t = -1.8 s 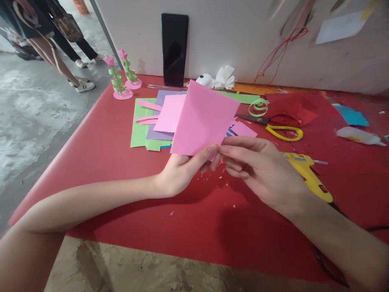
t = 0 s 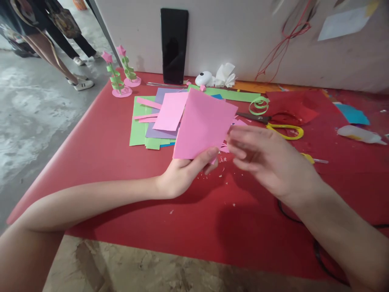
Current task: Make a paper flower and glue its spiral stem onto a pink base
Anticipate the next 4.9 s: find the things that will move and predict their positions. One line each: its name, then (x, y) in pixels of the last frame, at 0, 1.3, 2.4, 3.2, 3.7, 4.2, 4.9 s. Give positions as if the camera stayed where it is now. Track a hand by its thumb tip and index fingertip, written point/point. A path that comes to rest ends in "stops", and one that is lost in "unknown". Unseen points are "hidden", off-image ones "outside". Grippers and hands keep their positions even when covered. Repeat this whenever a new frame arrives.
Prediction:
folded pink paper square: (204, 126) (211, 134) (208, 125) (222, 142) (212, 133) (223, 167) (206, 131)
left hand: (219, 145)/(206, 170) (224, 153)/(214, 172) (226, 149)/(218, 167) (229, 154)/(219, 175) (226, 155)/(213, 184) (232, 180)/(209, 207) (224, 147)/(209, 176)
right hand: (225, 135)/(228, 138) (225, 137)/(236, 147) (227, 141)/(231, 148) (242, 132)/(252, 136) (233, 137)/(241, 147) (249, 118)/(260, 118) (223, 139)/(228, 144)

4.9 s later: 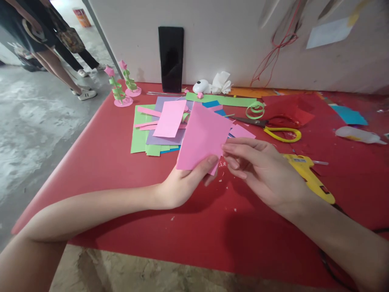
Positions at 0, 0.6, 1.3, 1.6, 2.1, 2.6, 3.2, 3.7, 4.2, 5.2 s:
folded pink paper square: (203, 139) (207, 141) (219, 133) (212, 147) (213, 170) (219, 151) (217, 160) (215, 158) (213, 159) (222, 162)
left hand: (221, 153)/(208, 181) (222, 155)/(208, 184) (218, 149)/(225, 155) (200, 115)/(213, 93) (215, 134)/(215, 169) (228, 161)/(225, 160) (234, 161)/(216, 175) (235, 162)/(226, 166) (228, 160)/(225, 159) (220, 152)/(228, 152)
right hand: (220, 146)/(225, 150) (225, 132)/(238, 143) (241, 112)/(240, 135) (229, 139)/(228, 141) (251, 157)/(232, 173) (261, 129)/(249, 111) (233, 152)/(241, 155) (242, 136)/(240, 133) (228, 148)/(229, 145) (239, 150)/(233, 154)

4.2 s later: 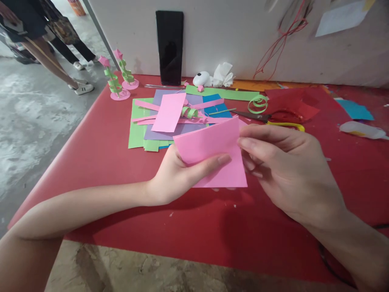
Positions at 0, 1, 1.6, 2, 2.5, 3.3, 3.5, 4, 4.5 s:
folded pink paper square: (213, 154) (222, 157) (228, 169) (229, 168) (236, 160) (237, 180) (236, 180) (232, 179) (233, 183)
left hand: (230, 155)/(225, 154) (221, 146)/(229, 146) (230, 159)/(226, 165) (225, 153)/(226, 158) (237, 157)/(212, 165) (254, 167)/(195, 170) (245, 166)/(195, 170) (233, 162)/(191, 165) (232, 163)/(196, 174)
right hand: (229, 142)/(231, 138) (241, 144)/(235, 148) (239, 156)/(243, 172) (241, 157)/(242, 164) (244, 150)/(244, 156) (235, 147)/(230, 142) (234, 147)/(229, 141) (230, 147)/(224, 145) (227, 146)/(223, 141)

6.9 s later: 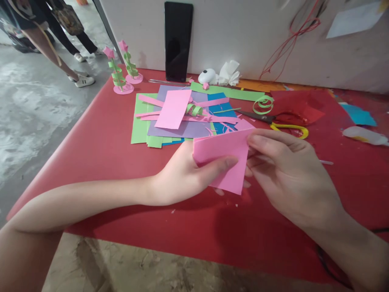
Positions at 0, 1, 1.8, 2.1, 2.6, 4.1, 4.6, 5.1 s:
folded pink paper square: (222, 159) (222, 154) (230, 174) (219, 152) (232, 190) (219, 109) (223, 130) (224, 139)
left hand: (243, 155)/(238, 170) (239, 149)/(238, 146) (249, 168)/(250, 179) (239, 147)/(236, 150) (250, 179)/(244, 190) (241, 135)/(240, 143) (239, 150)/(243, 162) (243, 158)/(240, 172)
right hand: (236, 136)/(238, 143) (236, 146)/(240, 151) (253, 115)/(250, 119) (238, 147)/(238, 130) (246, 121)/(248, 120) (236, 135)/(235, 141) (238, 135)/(257, 149) (263, 102)/(257, 113)

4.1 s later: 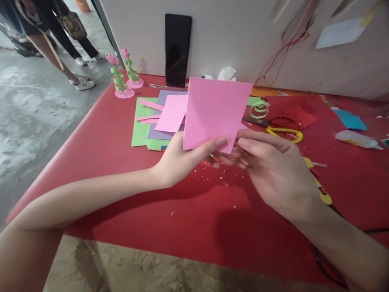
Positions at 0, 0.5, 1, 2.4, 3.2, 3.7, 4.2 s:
folded pink paper square: (216, 114) (220, 134) (222, 142) (212, 125) (221, 129) (227, 127) (235, 142)
left hand: (237, 139)/(236, 146) (235, 153)/(239, 164) (239, 160)/(237, 174) (226, 148)/(228, 173) (238, 160)/(236, 184) (220, 142)/(216, 150) (220, 128)/(232, 121)
right hand: (232, 139)/(231, 145) (234, 139)/(252, 152) (256, 108)/(252, 119) (250, 122)/(244, 121) (248, 123)/(263, 140) (252, 113)/(237, 128) (260, 115)/(231, 131)

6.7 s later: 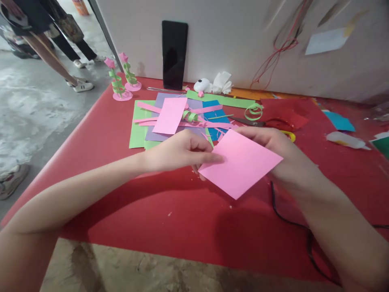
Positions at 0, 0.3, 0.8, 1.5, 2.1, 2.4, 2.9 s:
folded pink paper square: (239, 163) (229, 168) (223, 181) (226, 174) (220, 158) (220, 147) (205, 133)
left hand: (224, 161)/(202, 171) (220, 164)/(197, 171) (221, 163)/(197, 177) (227, 173)/(199, 174) (221, 155)/(201, 165) (222, 159)/(209, 164) (219, 144)/(217, 154)
right hand: (226, 141)/(221, 150) (220, 148)/(224, 155) (216, 151)/(220, 165) (215, 147)/(221, 156) (275, 127)/(275, 126) (277, 123)/(269, 125) unknown

